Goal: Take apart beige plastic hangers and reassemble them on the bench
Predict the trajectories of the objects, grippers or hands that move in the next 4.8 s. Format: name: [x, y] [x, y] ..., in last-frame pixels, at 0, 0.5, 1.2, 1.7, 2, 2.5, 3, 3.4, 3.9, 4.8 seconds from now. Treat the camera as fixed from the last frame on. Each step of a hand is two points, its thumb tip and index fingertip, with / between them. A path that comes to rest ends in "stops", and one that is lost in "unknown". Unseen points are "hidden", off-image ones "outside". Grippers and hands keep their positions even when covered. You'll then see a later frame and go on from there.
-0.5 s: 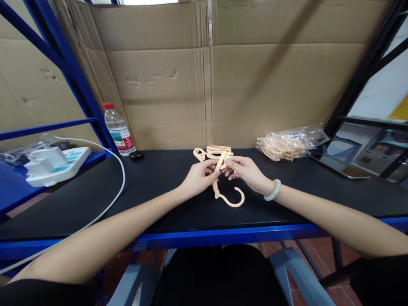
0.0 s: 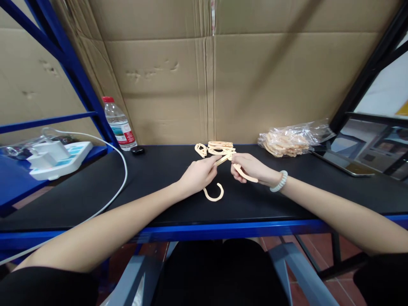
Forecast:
beige plastic hanger arm: [211, 168] [205, 177] [198, 172] [199, 175] [202, 169] [206, 160] [206, 158] [205, 163] [203, 158] [208, 166]
beige plastic hanger hook: [215, 196] [198, 211] [176, 203] [218, 201] [226, 192] [235, 163] [239, 152] [237, 157] [236, 161] [236, 152]
small beige hanger end piece: [243, 173] [245, 182] [239, 183] [254, 148] [247, 160] hidden hidden hidden hidden hidden
left hand: [216, 167]/[223, 158] [215, 174]/[217, 175] [215, 165]/[212, 169] [207, 158]/[206, 164] [204, 153]/[204, 159] [196, 143]/[194, 145] [223, 168]/[223, 164] [222, 171]/[219, 172] [216, 172]/[218, 179] [211, 173]/[214, 175]
right hand: [230, 162]/[235, 168] [222, 174]/[236, 179] [226, 168]/[236, 173] [249, 149]/[248, 151] [247, 163]/[244, 163] [223, 173]/[222, 157] [227, 166]/[228, 166] [225, 172]/[229, 172] [223, 177]/[226, 177] [233, 157]/[229, 161]

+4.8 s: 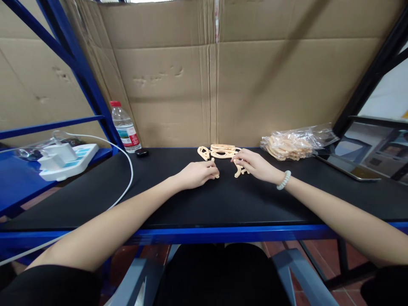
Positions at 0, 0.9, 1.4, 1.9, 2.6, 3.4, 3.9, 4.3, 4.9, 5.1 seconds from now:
beige plastic hanger hook: [238, 156] [226, 166] stops
small beige hanger end piece: hidden hidden hidden hidden [224, 147] [225, 139] [220, 170] [232, 172] [245, 138] [248, 140]
beige plastic hanger arm: [222, 148] [222, 148] [222, 148] [222, 148] [223, 146] [223, 141] [217, 175] [223, 175] [222, 162] [225, 162]
beige plastic hanger arm: [222, 145] [222, 145] [222, 145] [222, 145] [223, 145] [221, 133] [219, 157] [208, 147] [205, 146] [205, 157]
small beige hanger end piece: hidden hidden hidden hidden hidden [231, 135] [227, 154] [215, 141] [216, 140] [207, 140]
beige plastic hanger hook: hidden hidden hidden hidden hidden hidden hidden [208, 161] [196, 146] [192, 149]
left hand: [214, 176]/[216, 177] [216, 176]/[220, 167] [199, 152]/[202, 141] [200, 157]/[203, 149] [202, 163]/[206, 159] [208, 152]/[207, 144] [226, 172]/[224, 162] [217, 156]/[213, 147] [208, 154]/[213, 157] [216, 167]/[219, 173]
right hand: [236, 161]/[232, 164] [231, 161]/[227, 164] [243, 144]/[240, 145] [232, 143]/[231, 144] [228, 148]/[230, 150] [238, 135]/[233, 132] [230, 157]/[224, 152] [230, 173]/[228, 176] [235, 149]/[242, 152] [235, 150]/[241, 152]

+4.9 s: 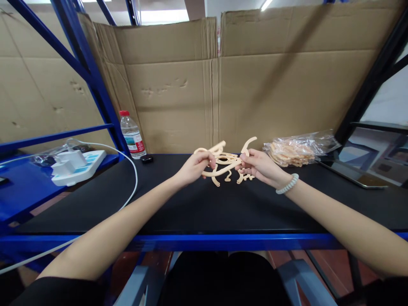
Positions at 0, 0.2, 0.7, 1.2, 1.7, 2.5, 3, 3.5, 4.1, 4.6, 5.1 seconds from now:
small beige hanger end piece: [247, 145] [250, 147] [254, 146] [247, 158] [246, 167] [243, 177] [256, 171] [261, 157] [257, 154] [254, 147] [248, 166]
beige plastic hanger arm: [224, 170] [228, 169] [221, 169] [212, 179] [214, 181] [213, 181] [210, 179] [210, 181] stops
beige plastic hanger arm: [209, 154] [209, 165] [192, 159] [181, 171] [183, 164] [185, 159] [183, 154] [186, 157] [187, 158] stops
small beige hanger end piece: [219, 147] [210, 147] [190, 145] [182, 156] [188, 148] [191, 144] [190, 138] [194, 141] [195, 143] stops
beige plastic hanger hook: [200, 153] [196, 156] [186, 163] [174, 171] [177, 161] [180, 156] [178, 149] [181, 152] [183, 152] stops
left hand: [211, 160]/[216, 164] [219, 173]/[222, 179] [205, 157]/[200, 157] [228, 177]/[224, 177] [225, 182]/[224, 181] [227, 181]/[225, 185] [224, 180]/[219, 183] [226, 184]/[219, 185] stops
right hand: [238, 156]/[244, 159] [238, 156]/[244, 158] [238, 155]/[243, 156] [232, 171]/[234, 171] [240, 167]/[239, 159] [231, 184]/[235, 182] [245, 156]/[239, 161] [255, 149]/[255, 152] [253, 154]/[251, 157] [260, 151]/[259, 149] [247, 164]/[247, 166]

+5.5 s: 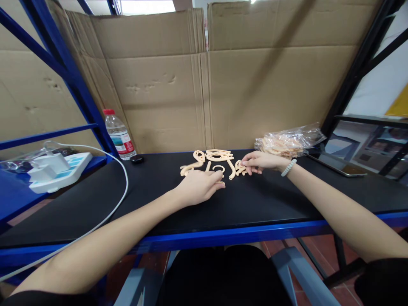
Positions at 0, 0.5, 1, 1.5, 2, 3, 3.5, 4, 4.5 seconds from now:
beige plastic hanger arm: [204, 182] [211, 178] [220, 168] [220, 167] [235, 168] [238, 160] [239, 162] [232, 169] [227, 170]
beige plastic hanger arm: [189, 168] [191, 171] [198, 162] [193, 154] [201, 158] [203, 164] [199, 164] [190, 159] [194, 161]
small beige hanger end piece: [198, 165] [195, 158] [193, 150] [191, 142] [197, 146] [197, 153] [193, 151] [182, 147] [186, 149]
beige plastic hanger hook: [184, 169] [189, 173] hidden hidden hidden [211, 168] [207, 167] [199, 157] [202, 157]
left hand: [223, 184]/[215, 186] [218, 182]/[225, 182] [206, 159]/[208, 149] [205, 154]/[203, 157] [211, 157]/[212, 152] [212, 156]/[208, 161] [204, 153]/[203, 159] [193, 147]/[194, 153] [197, 149]/[197, 155]
right hand: [240, 166]/[242, 168] [223, 169]/[223, 180] [230, 162]/[227, 163] [236, 158]/[236, 159] [226, 170]/[228, 170] [230, 170]/[227, 178] [230, 170]/[229, 178] [230, 171]/[226, 173] [225, 178]/[222, 180]

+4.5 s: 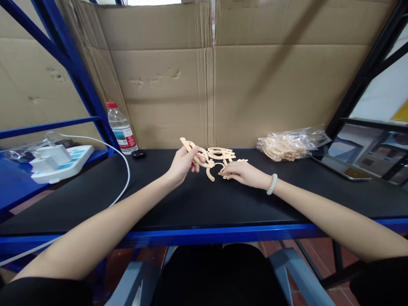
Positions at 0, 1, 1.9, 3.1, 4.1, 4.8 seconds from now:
beige plastic hanger arm: [195, 157] [210, 165] [211, 167] [203, 180] [200, 184] [191, 174]
small beige hanger end piece: [188, 145] [210, 150] [219, 151] [245, 188] [244, 190] [237, 184]
beige plastic hanger hook: [204, 154] [219, 168] [226, 181] [193, 213] [189, 219] [179, 198]
left hand: [199, 146]/[199, 152] [220, 166]/[218, 161] [218, 163]/[215, 159] [216, 178]/[216, 178] [211, 182]/[214, 183] [209, 171]/[205, 176]
right hand: [226, 177]/[222, 179] [226, 165]/[222, 164] [225, 172]/[223, 160] [225, 177]/[224, 186] [225, 185]/[229, 191] [223, 171]/[223, 181]

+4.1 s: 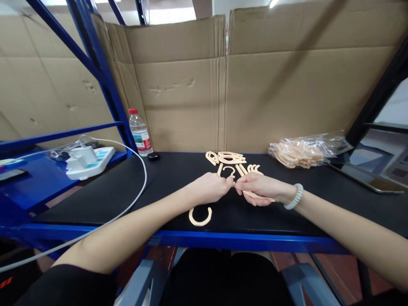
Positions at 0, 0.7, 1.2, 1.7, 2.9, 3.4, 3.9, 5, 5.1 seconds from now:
beige plastic hanger arm: [212, 187] [203, 177] [199, 177] [200, 174] [223, 164] [213, 161] [214, 168] [214, 175] [215, 175]
small beige hanger end piece: [256, 196] [249, 189] [255, 157] [259, 169] hidden hidden hidden hidden hidden
beige plastic hanger hook: [200, 220] [191, 199] [187, 198] [194, 202] [251, 155] [253, 157] [249, 163] [251, 158] [250, 157]
left hand: [222, 186]/[225, 187] [220, 174]/[216, 179] [215, 166]/[212, 175] [213, 162]/[211, 170] [212, 149]/[209, 149] [231, 172]/[233, 169] [228, 177]/[227, 183] [211, 181]/[214, 182] [211, 181]/[216, 183]
right hand: [236, 189]/[241, 195] [235, 175]/[235, 185] [254, 151]/[251, 156] [258, 164]/[256, 164] [237, 168]/[237, 168] [234, 174]/[236, 170] [232, 181]/[237, 177] [247, 155]/[244, 160] [245, 156]/[243, 161]

